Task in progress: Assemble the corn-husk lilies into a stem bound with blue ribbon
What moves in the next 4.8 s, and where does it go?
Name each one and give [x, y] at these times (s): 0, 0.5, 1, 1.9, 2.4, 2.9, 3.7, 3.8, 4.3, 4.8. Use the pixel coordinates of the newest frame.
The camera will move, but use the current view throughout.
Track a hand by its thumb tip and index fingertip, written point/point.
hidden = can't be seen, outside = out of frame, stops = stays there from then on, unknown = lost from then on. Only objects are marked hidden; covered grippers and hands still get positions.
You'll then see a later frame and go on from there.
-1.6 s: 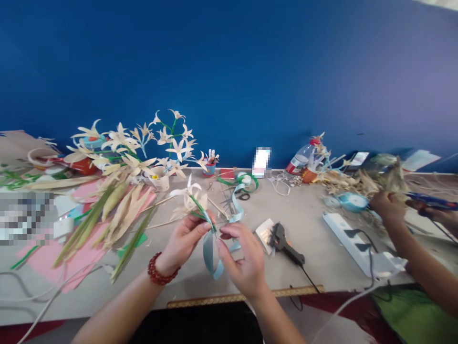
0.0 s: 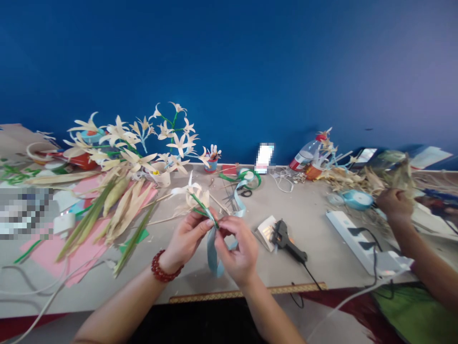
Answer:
corn-husk lily sprig with green stem: [201, 204] [203, 205] [203, 204] [201, 204] [200, 204] [191, 198] [192, 186] stops
light blue ribbon: [212, 251] [210, 251] [210, 250] [209, 249] [208, 249] [201, 243] [200, 231] stops
left hand: [214, 221]/[214, 219] [212, 220]/[213, 214] [212, 220]/[213, 215] [211, 220]/[213, 216] [210, 219]/[212, 216] [202, 214]/[204, 210] [202, 203]/[204, 199] stops
right hand: [221, 232]/[218, 227] [220, 232]/[218, 226] [222, 230]/[219, 228] [220, 229]/[217, 227] [219, 229]/[216, 228] [211, 226]/[209, 221] [211, 213]/[209, 210] stops

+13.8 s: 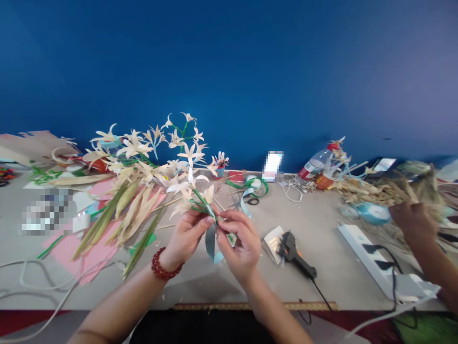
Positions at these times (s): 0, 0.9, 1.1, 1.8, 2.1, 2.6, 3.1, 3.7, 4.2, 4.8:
light blue ribbon: [210, 244] [210, 245] [210, 244] [210, 245] [211, 245] [210, 246] [211, 246] [210, 245] [217, 241] [222, 236]
right hand: [223, 228]/[220, 228] [222, 230]/[220, 230] [222, 229]/[220, 229] [222, 228]/[219, 226] [222, 228]/[219, 226] [221, 230]/[221, 228] [220, 229]/[221, 224] [224, 234]/[223, 230] [214, 236]/[215, 225] [219, 235]/[227, 222]

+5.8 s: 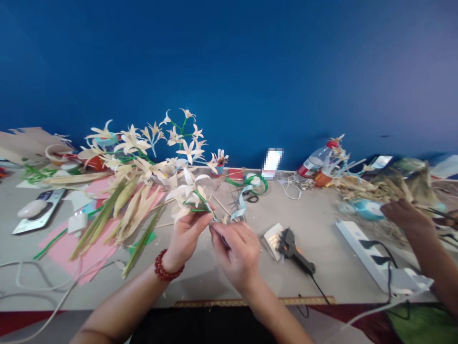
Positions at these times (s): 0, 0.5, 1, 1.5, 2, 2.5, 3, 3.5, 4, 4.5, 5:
corn-husk lily sprig with green stem: [200, 201] [201, 202] [201, 203] [204, 205] [205, 207] [203, 207] [204, 207] [205, 213] [207, 216] [214, 212] [217, 212]
light blue ribbon: [217, 221] [214, 240] [212, 240] [210, 254] [211, 256] [212, 256] [212, 259] [212, 267] [213, 269] [212, 264] [211, 260]
left hand: [211, 215]/[212, 210] [211, 213]/[212, 208] [212, 215]/[213, 209] [214, 217]/[218, 213] [214, 222]/[219, 218] [215, 222]/[218, 221] [218, 225]/[221, 225] [218, 235]/[219, 239] [216, 239]/[218, 242] [221, 233]/[225, 229] [218, 228]/[218, 220]
right hand: [218, 231]/[212, 230] [225, 233]/[219, 224] [219, 228]/[215, 227] [226, 224]/[224, 225] [226, 223]/[225, 226] [225, 224]/[225, 226] [223, 226]/[226, 231] [224, 236]/[225, 239] [223, 239]/[225, 242] [227, 238]/[230, 238] [223, 236]/[228, 238]

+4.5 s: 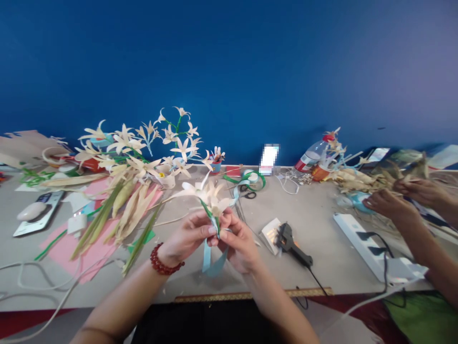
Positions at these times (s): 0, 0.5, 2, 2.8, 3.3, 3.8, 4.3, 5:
corn-husk lily sprig with green stem: [208, 208] [212, 208] [215, 207] [215, 207] [199, 204] [199, 205] [194, 204] [203, 202]
left hand: [215, 228]/[220, 224] [213, 223]/[213, 216] [216, 223]/[218, 213] [214, 219]/[211, 213] unknown
right hand: [221, 233]/[225, 233] [218, 231]/[223, 233] [221, 224]/[224, 222] [220, 219]/[225, 220] [219, 220]/[220, 222] [219, 220]/[224, 224] stops

